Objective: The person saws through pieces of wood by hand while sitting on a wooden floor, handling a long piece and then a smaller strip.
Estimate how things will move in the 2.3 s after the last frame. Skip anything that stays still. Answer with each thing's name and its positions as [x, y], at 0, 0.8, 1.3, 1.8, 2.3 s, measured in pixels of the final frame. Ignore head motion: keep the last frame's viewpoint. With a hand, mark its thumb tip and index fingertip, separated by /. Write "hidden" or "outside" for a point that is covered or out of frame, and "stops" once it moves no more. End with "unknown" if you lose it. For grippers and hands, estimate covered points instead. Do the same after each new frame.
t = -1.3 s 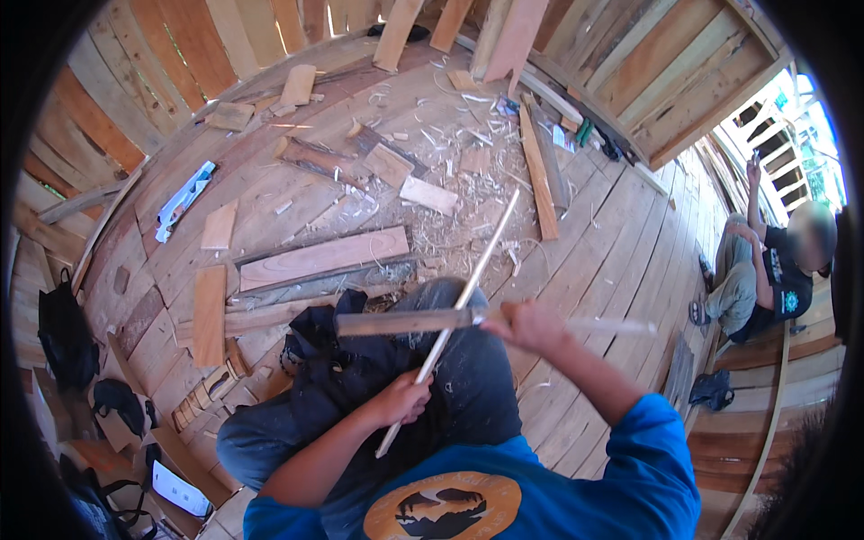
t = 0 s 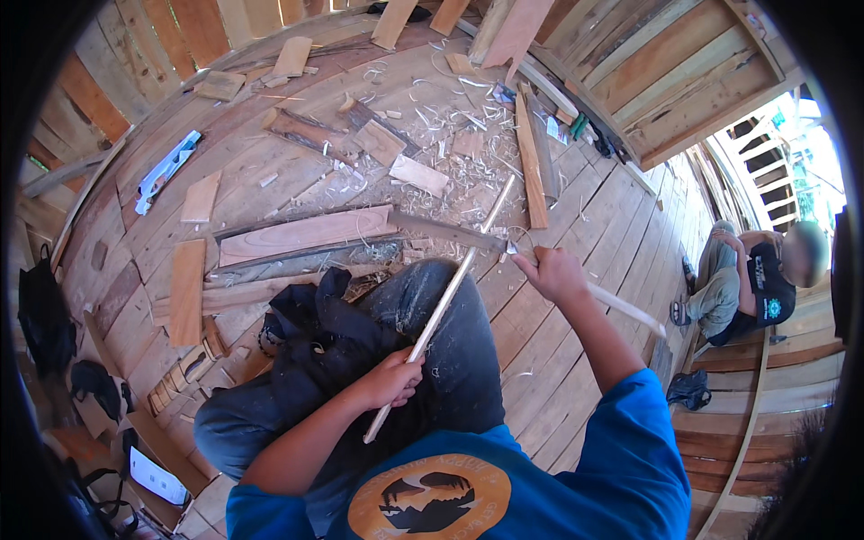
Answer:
long-handled machete: [505, 247] [514, 234] [494, 244] [492, 238] [484, 244]
right hand: [509, 260]/[535, 272] [516, 244]/[541, 257] [499, 253]/[525, 256] [499, 250]/[526, 258] [485, 256]/[509, 264]

